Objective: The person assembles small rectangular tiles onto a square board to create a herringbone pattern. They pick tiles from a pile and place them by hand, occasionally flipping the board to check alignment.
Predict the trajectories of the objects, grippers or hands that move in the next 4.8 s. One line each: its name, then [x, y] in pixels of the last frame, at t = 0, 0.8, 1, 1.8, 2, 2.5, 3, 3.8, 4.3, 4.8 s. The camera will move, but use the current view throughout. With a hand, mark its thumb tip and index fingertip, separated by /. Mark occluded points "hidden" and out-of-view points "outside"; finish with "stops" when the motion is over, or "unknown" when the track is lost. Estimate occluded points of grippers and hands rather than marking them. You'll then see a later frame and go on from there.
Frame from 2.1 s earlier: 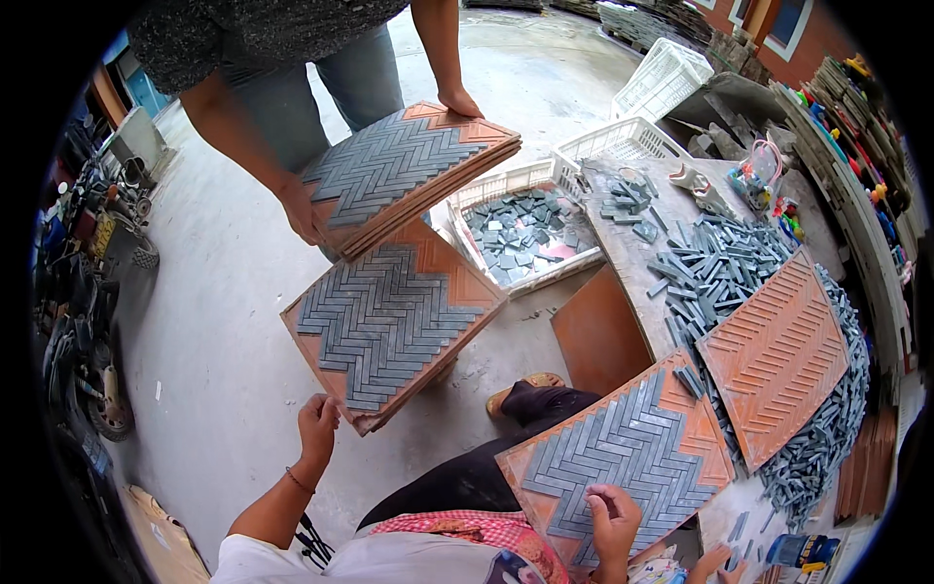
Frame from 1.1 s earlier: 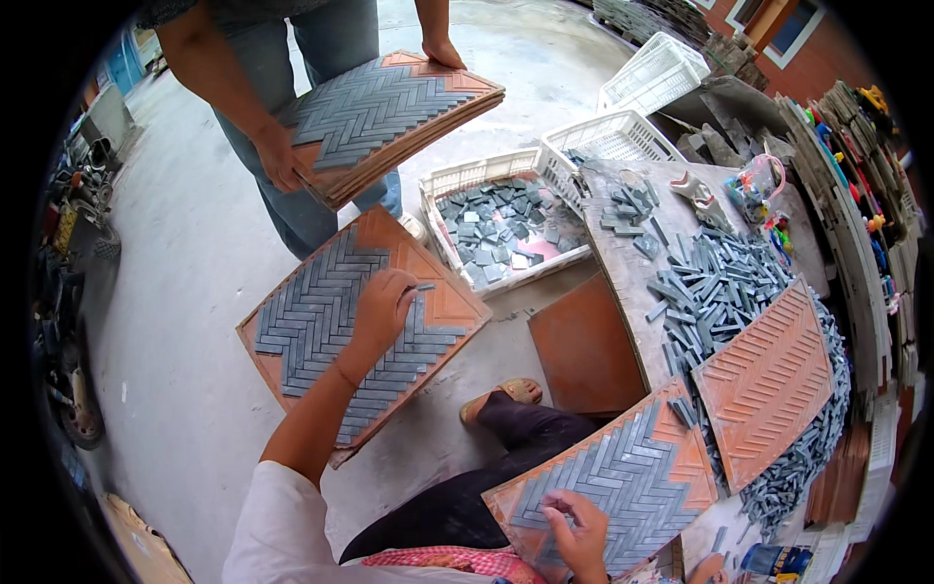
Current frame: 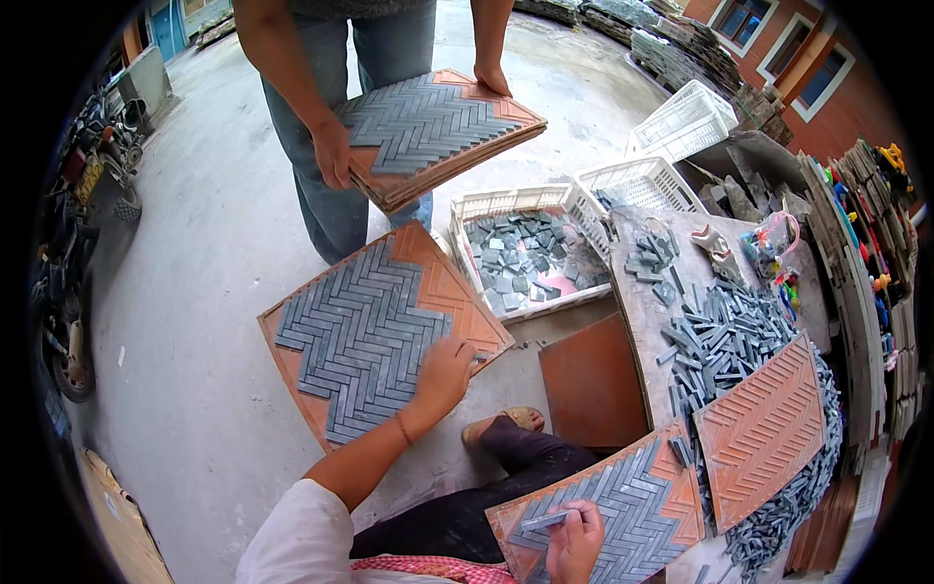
handful of gray tiles: [474, 358] [408, 262] [467, 313] [556, 536] [561, 535] [555, 564] [552, 572] stops
left hand: [474, 368]/[472, 356] [409, 264]/[410, 256] [474, 325]/[475, 311] [555, 545]/[566, 515] [564, 544]/[572, 512] [492, 547]/[507, 537] [331, 475]/[334, 462] [333, 472]/[343, 468] [339, 467]/[350, 465] [319, 453]/[323, 444]
right hand: [575, 511]/[574, 507] [568, 517]/[566, 511] [571, 518]/[570, 512] [572, 538]/[565, 524] [573, 538]/[574, 521] [583, 540]/[566, 542] [573, 547]/[558, 548] [571, 551]/[553, 556] stops

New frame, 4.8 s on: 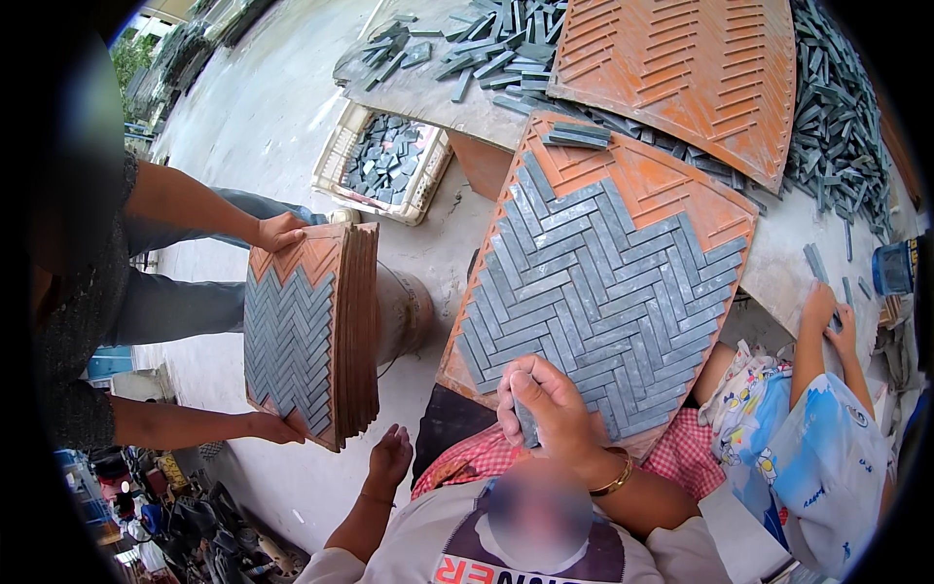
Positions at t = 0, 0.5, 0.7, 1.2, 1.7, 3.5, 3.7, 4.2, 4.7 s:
handful of gray tiles: [525, 419] [524, 422] [525, 423] [528, 426] [536, 406] [550, 388] [549, 389] stops
left hand: [390, 431]/[395, 422] [351, 439]/[345, 429] [341, 435]/[340, 425] [340, 441]/[342, 430] [370, 426]/[380, 431] [307, 276]/[300, 269] [317, 274]/[308, 264] [311, 282]/[303, 275] [299, 283]/[293, 277]
right hand: [515, 374]/[505, 388] [517, 375]/[507, 390] [515, 375]/[508, 391] [518, 379]/[511, 392] [530, 377]/[525, 388] [551, 356]/[554, 362] [550, 359]/[553, 365] [547, 360]/[549, 364] [545, 366]/[546, 367]

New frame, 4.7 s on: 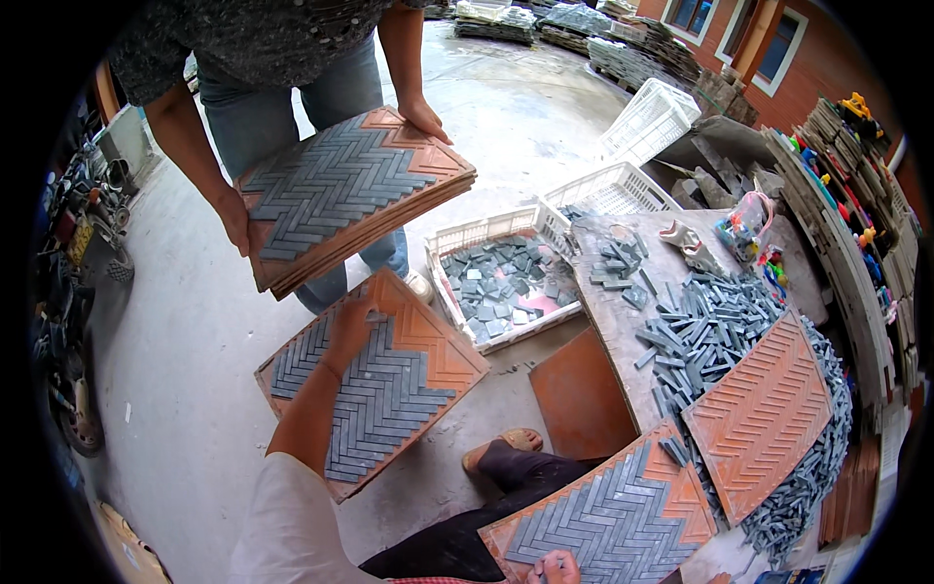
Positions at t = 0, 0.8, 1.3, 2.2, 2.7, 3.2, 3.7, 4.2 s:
left hand: [370, 316]/[370, 306] [336, 306]/[342, 309] [369, 311]/[376, 305] [368, 316]/[377, 312] [361, 316]/[372, 308] [370, 329]/[391, 310] [377, 343]/[397, 328] [430, 435]/[456, 418]

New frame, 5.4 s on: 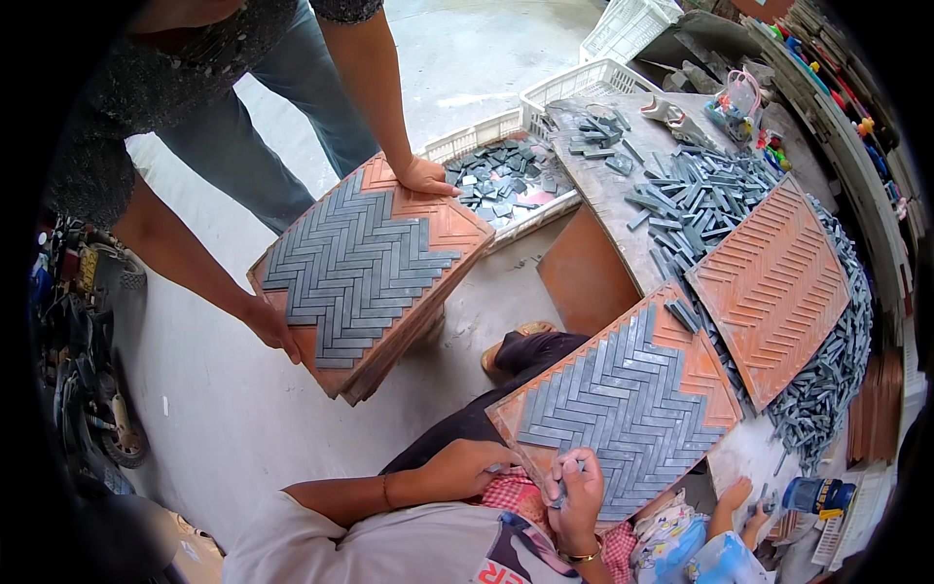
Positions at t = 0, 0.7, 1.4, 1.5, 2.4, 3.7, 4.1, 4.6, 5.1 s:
handful of gray tiles: [560, 493] [562, 475] [542, 441] [547, 451] [562, 422] [675, 308] [672, 309] [670, 271] hidden
small stack of gray tiles: [682, 315] [682, 315] [682, 315] [682, 315] [682, 315] [671, 309] [672, 309] [670, 270] hidden
left hand: [495, 469]/[517, 461] [522, 430]/[537, 422] [545, 443]/[559, 438] [548, 456]/[558, 445] [558, 376]/[592, 400] [507, 371]/[518, 375] [545, 386]/[556, 390] [539, 387]/[550, 394] [473, 367]/[483, 367]
right hand: [571, 460]/[567, 461] [572, 442]/[568, 435] [544, 449]/[565, 419] [550, 461]/[567, 426] [541, 448]/[577, 393] [673, 323]/[681, 317] [674, 322]/[685, 317] [664, 285]/[680, 279] [689, 415]/[700, 406]

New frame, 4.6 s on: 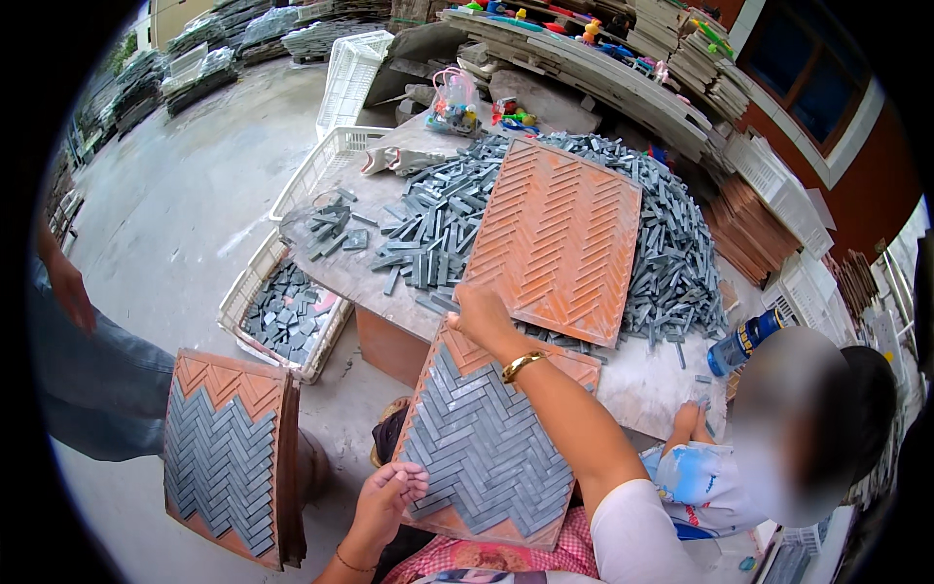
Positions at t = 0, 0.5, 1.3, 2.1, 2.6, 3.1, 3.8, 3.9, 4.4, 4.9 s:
orange board with gray herringbone tiles: [492, 435] [492, 435] [489, 436] [487, 435] [486, 435] [498, 412] stops
long gray tile: hidden hidden hidden [592, 352] [621, 391] [493, 457] [320, 245] hidden hidden hidden
bunch of gray tile scraps: [327, 226] [327, 226] [327, 226] [327, 226] [327, 226] [327, 226] [327, 226] [327, 226] [335, 220] [308, 218]
left hand: [400, 471]/[414, 469] [347, 486]/[355, 481] [395, 504]/[370, 464] [440, 499]/[423, 454] [438, 498]/[422, 454] [482, 462]/[481, 437] [333, 257]/[318, 232] [350, 262]/[326, 220] [349, 237]/[339, 213] [322, 227]/[316, 216]
right hand: [449, 317]/[460, 302] [546, 401]/[551, 387] [560, 520]/[563, 508] [596, 361]/[605, 343] [628, 405]/[631, 390] [520, 459]/[517, 439] [562, 437]/[565, 431] [565, 442]/[568, 434] stops

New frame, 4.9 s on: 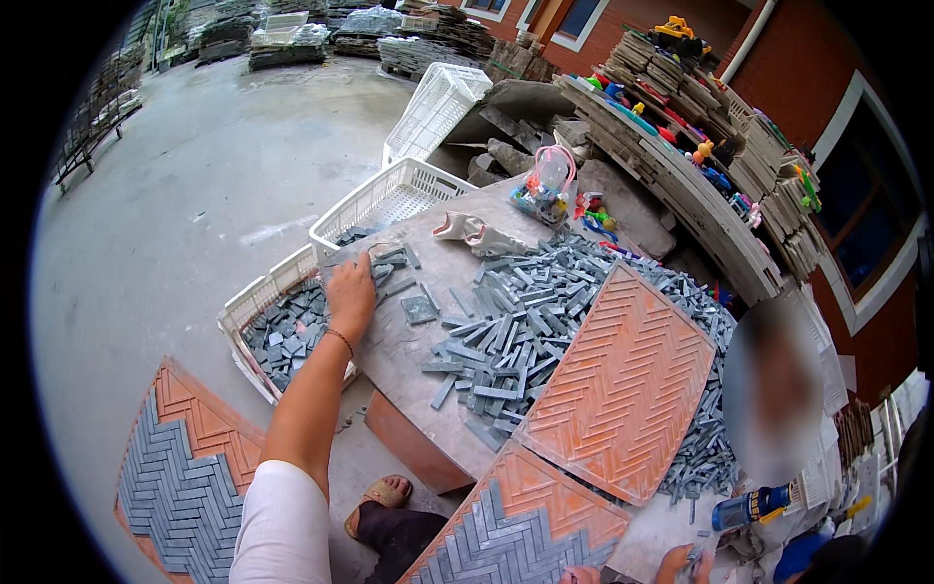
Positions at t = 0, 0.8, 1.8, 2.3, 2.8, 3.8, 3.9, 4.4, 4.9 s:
orange board with gray herringbone tiles: [518, 537] [518, 537] [518, 537] [518, 537] [518, 537] [518, 537] [518, 537] [510, 565] [503, 560]
bunch of gray tile scraps: [358, 269] [361, 284] [281, 289] hidden hidden hidden hidden hidden hidden
few gray tile pieces: [391, 258] [391, 258] [391, 258] [401, 264] [341, 243] hidden hidden hidden hidden
narrow gray tile: hidden hidden hidden hidden hidden [476, 444] [498, 557] outside outside
left hand: [369, 282]/[366, 267] [388, 295]/[383, 283] [293, 277]/[270, 280] [431, 279]/[424, 259] [341, 260]/[343, 255] [466, 461]/[474, 457] [487, 559]/[496, 557] outside outside
right hand: [569, 578]/[575, 572] [579, 573]/[579, 564] [572, 578]/[577, 572] [571, 579]/[576, 573] [570, 579]/[575, 573] [558, 576]/[565, 564] outside outside outside

